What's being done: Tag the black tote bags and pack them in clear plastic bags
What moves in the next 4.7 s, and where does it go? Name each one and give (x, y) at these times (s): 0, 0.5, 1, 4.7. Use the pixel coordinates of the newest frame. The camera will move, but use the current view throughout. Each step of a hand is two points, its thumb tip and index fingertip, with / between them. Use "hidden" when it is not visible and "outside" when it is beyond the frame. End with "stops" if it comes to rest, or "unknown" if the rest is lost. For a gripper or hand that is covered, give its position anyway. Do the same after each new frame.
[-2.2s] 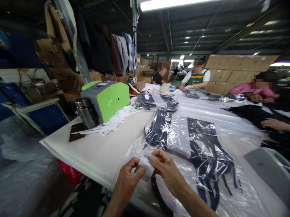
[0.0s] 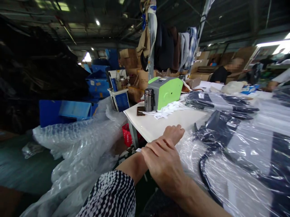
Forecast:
black tote bag in clear plastic bag: (245, 154) (245, 154) (245, 154) (256, 161)
white barcode label: (139, 150) (124, 159) hidden hidden
left hand: (180, 132)/(181, 133) (165, 125)/(169, 126) (155, 130)/(153, 121) (199, 142)/(193, 142)
right hand: (145, 154)/(142, 155) (168, 155)/(163, 157) outside unknown

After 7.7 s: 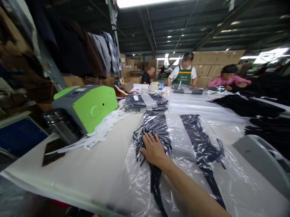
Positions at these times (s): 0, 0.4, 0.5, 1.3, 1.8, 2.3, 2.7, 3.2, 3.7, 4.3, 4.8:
black tote bag in clear plastic bag: (179, 152) (178, 150) (181, 152) (176, 153) (176, 154) (177, 153) (177, 151) (178, 156) (179, 157) (179, 155) (182, 157)
white barcode label: hidden hidden hidden (129, 147) (132, 145) (122, 150) (127, 145) (133, 139) (133, 139) (107, 181) hidden
right hand: (141, 147)/(143, 136) (159, 131)/(161, 124) (171, 130)/(175, 123) (182, 119)/(187, 115) (186, 124)/(194, 121) (195, 134)/(201, 129) (187, 132)/(192, 127) (179, 120)/(185, 116) (184, 119)/(190, 117) (184, 140)/(189, 132) (162, 159)/(158, 142)

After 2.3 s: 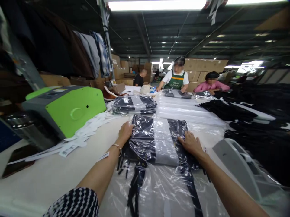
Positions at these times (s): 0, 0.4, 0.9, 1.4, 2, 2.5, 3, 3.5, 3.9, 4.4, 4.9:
black tote bag in clear plastic bag: (161, 158) (161, 155) (162, 161) (163, 161) (162, 160) (162, 162) (161, 165) (162, 166) (163, 168) (163, 156) (162, 155)
white barcode label: (104, 156) (110, 150) (117, 143) (118, 143) (79, 192) hidden hidden hidden outside outside (70, 210)
left hand: (133, 126)/(130, 125) (126, 126)/(123, 128) (142, 119)/(138, 115) (141, 120)/(135, 116) (136, 145)/(134, 136) (82, 195)/(84, 183) outside outside (128, 153)/(126, 164) (137, 150)/(137, 150) (142, 152)/(139, 153)
right hand: (179, 138)/(185, 133) (172, 136)/(177, 131) (165, 124)/(171, 119) (170, 123)/(176, 121) (167, 144)/(173, 136) (142, 165)/(141, 147) (143, 176)/(141, 148) (120, 180)/(121, 161) (125, 168)/(129, 149) (147, 153)/(146, 153) (157, 156)/(155, 155)

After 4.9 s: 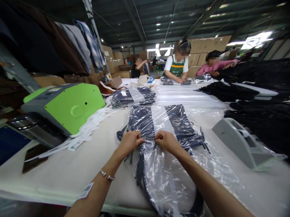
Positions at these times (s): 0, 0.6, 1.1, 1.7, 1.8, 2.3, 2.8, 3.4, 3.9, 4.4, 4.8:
white barcode label: (85, 192) (100, 188) (106, 191) hidden hidden hidden (112, 192) (113, 195) (114, 193) hidden hidden
left hand: (144, 139)/(141, 140) (151, 139)/(148, 140) (152, 139)/(148, 140) (153, 138)/(148, 141) (153, 138)/(148, 141) (152, 138)/(147, 140) (152, 139)/(148, 139) (152, 139)/(148, 139) (152, 138)/(148, 139) (126, 152)/(122, 145) (134, 136)/(126, 126)
right hand: (158, 141)/(156, 141) (161, 140)/(161, 138) (193, 138)/(192, 134) (266, 145)/(265, 149) (262, 143)/(263, 148) outside unknown

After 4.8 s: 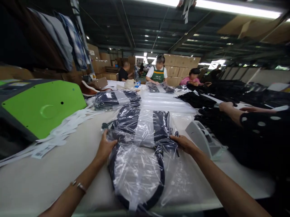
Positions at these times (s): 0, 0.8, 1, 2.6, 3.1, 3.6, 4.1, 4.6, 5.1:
black tote bag in clear plastic bag: (143, 142) (141, 141) (140, 144) (138, 149) (135, 140) (129, 136) (136, 137) (141, 138) (141, 138)
white barcode label: hidden hidden hidden hidden hidden hidden outside (58, 196) (79, 183)
left hand: (117, 137)/(109, 128) (106, 214)/(110, 214) outside unknown
right hand: (168, 136)/(170, 138) (166, 203)/(163, 207) (166, 213)/(162, 214) outside (133, 145)/(133, 149) (139, 144)/(136, 153) (154, 150)/(153, 159) (157, 152)/(158, 158) (164, 153)/(161, 149)

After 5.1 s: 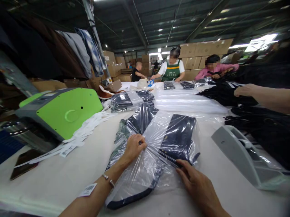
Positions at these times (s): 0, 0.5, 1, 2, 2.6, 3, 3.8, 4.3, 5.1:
white barcode label: (88, 190) (93, 193) (95, 190) (100, 186) (106, 188) (107, 189) (100, 183) (100, 182) (101, 181)
right hand: (179, 168)/(177, 161) (200, 175)/(198, 166) unknown

